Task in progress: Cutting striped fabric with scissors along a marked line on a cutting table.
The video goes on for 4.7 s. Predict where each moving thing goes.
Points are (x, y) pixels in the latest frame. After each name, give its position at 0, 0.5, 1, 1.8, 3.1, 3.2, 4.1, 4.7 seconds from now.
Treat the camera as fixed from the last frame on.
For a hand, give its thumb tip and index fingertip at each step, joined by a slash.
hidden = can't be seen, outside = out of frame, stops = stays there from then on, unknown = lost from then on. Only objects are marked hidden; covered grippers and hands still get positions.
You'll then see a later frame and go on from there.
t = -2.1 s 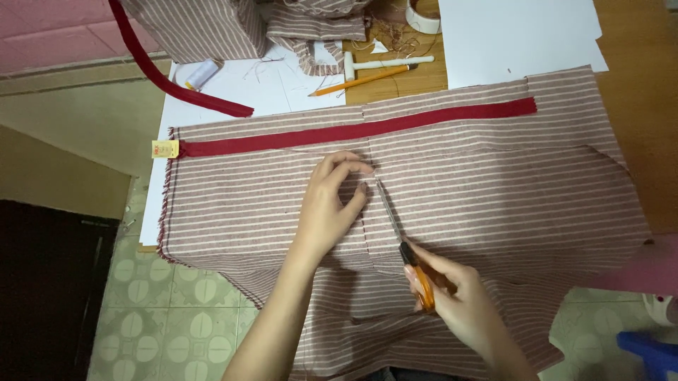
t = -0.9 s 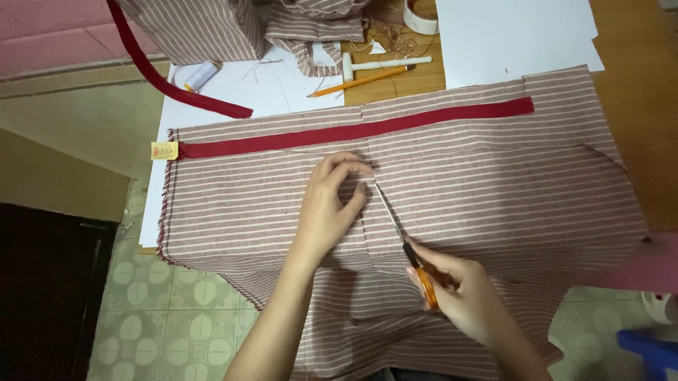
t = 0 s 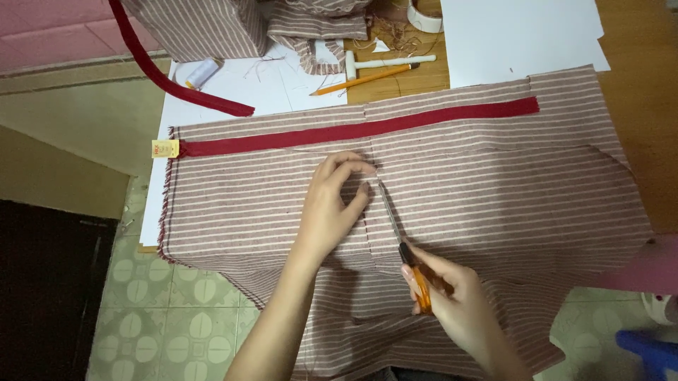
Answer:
orange-handled scissors: (404, 247) (402, 246) (404, 246) (402, 245) (400, 240) (406, 243) (376, 260) (356, 283)
left hand: (366, 189)/(372, 173) (364, 189)/(371, 173) (364, 189)/(371, 173) (365, 189)/(372, 172) (367, 190)/(373, 168) (368, 190)/(374, 169) (306, 174)/(310, 157) (179, 247)/(158, 250)
right hand: (405, 278)/(404, 240) (402, 283)/(403, 243) (408, 277)/(405, 245) (403, 275)/(403, 241) (400, 266)/(398, 238) (411, 266)/(396, 259) (376, 303)/(376, 257) (359, 314)/(346, 270)

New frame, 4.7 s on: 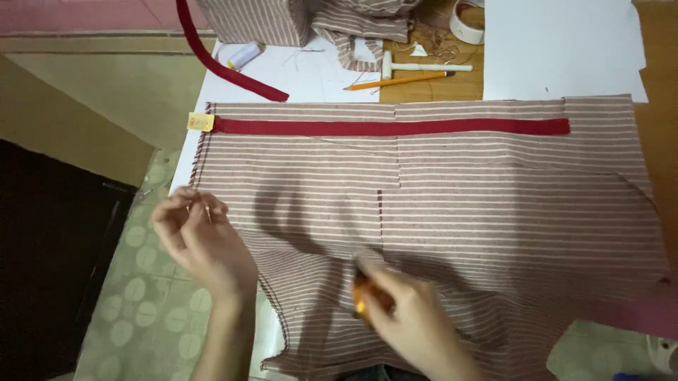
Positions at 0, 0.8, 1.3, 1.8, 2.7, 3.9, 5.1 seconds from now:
orange-handled scissors: (361, 269) (329, 263) (255, 272) (276, 270) (296, 270) (212, 278) (181, 279)
left hand: (203, 209)/(186, 207) (318, 276)/(351, 274) (245, 283)/(270, 285) (279, 280)/(286, 259) (303, 283)/(304, 267) (223, 282)/(217, 276) (192, 282)/(188, 273)
right hand: (360, 299)/(354, 255) (377, 313)/(370, 280) (530, 185)/(540, 163) (509, 187)/(521, 161) (514, 189)/(521, 169) stops

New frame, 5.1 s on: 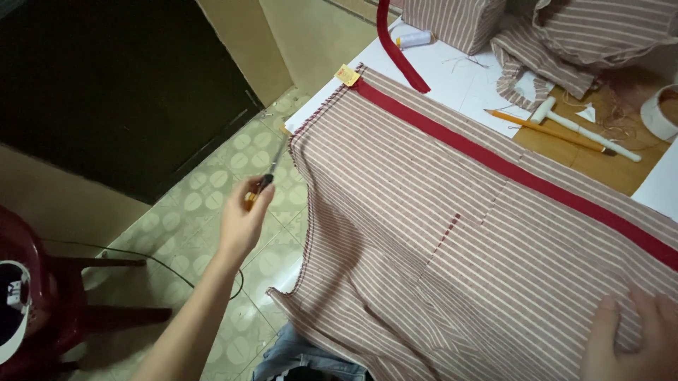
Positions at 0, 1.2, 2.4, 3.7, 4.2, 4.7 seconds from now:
orange-handled scissors: (266, 180) (287, 161) (345, 216) (379, 198) stops
left hand: (272, 187)/(272, 180) (292, 166)/(290, 162) (344, 228)/(349, 229) (374, 205)/(369, 223) (368, 201)/(369, 221) (380, 210)/(370, 228)

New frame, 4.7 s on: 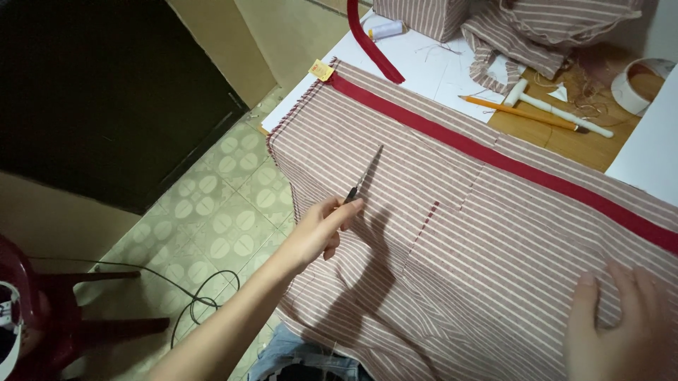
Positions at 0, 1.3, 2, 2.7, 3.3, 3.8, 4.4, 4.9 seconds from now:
orange-handled scissors: (353, 192) (346, 189) (337, 191) (325, 187) (307, 173) (343, 189) (323, 186) (298, 173)
left hand: (359, 203)/(351, 222) (347, 194)/(349, 221) (324, 195)/(344, 213) (323, 204)/(334, 213) (307, 214)/(321, 194) (335, 187)/(342, 220) (313, 184)/(330, 212) (288, 174)/(308, 196)

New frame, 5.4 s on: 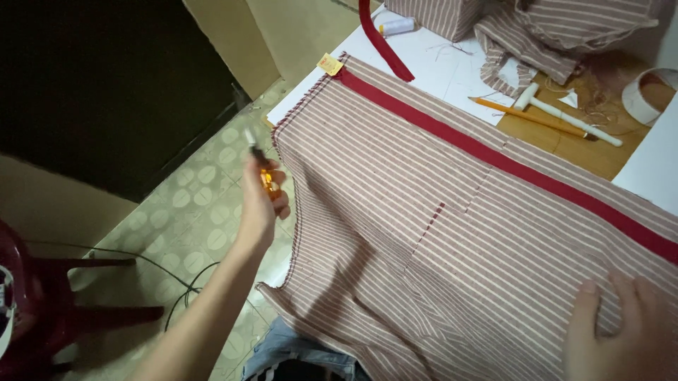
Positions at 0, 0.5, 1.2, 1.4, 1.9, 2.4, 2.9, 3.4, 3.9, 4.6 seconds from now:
orange-handled scissors: (257, 152) (286, 158) (242, 120) (278, 142) (293, 156) (267, 143) (273, 150) (275, 146) (272, 140) (287, 150)
left hand: (246, 155)/(277, 170) (279, 150)/(298, 179) (239, 129)/(262, 150) (270, 143)/(288, 163) (287, 160)/(292, 169) (268, 146)/(267, 156) (276, 152)/(271, 161) (276, 150)/(274, 162) (271, 145)/(269, 158) (286, 154)/(283, 161)
right hand: (589, 281)/(608, 280) (596, 286)/(616, 273) (596, 282)/(612, 276) (596, 284)/(619, 274) (592, 281)/(616, 274) (590, 280)/(612, 275) (593, 281)/(616, 271) (596, 283)/(618, 269) (592, 282)/(613, 276) (595, 279)/(619, 277)

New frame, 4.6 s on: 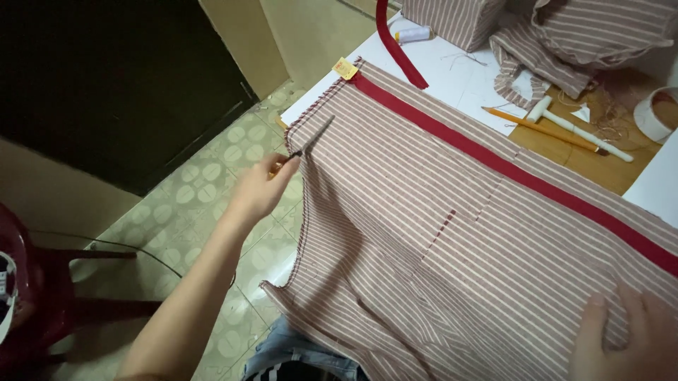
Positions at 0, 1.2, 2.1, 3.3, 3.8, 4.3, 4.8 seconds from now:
orange-handled scissors: (298, 153) (272, 140) (355, 269) (306, 244) (306, 232) stops
left hand: (297, 158)/(292, 164) (283, 144)/(264, 143) (339, 298)/(359, 269) (273, 173)/(282, 176) (272, 177)/(279, 179) stops
right hand: (600, 294)/(623, 292) (590, 290)/(615, 287) (348, 308)/(360, 291) (301, 264)/(307, 277) (306, 250)/(306, 262) (301, 247)/(305, 257) (302, 247)/(306, 252)

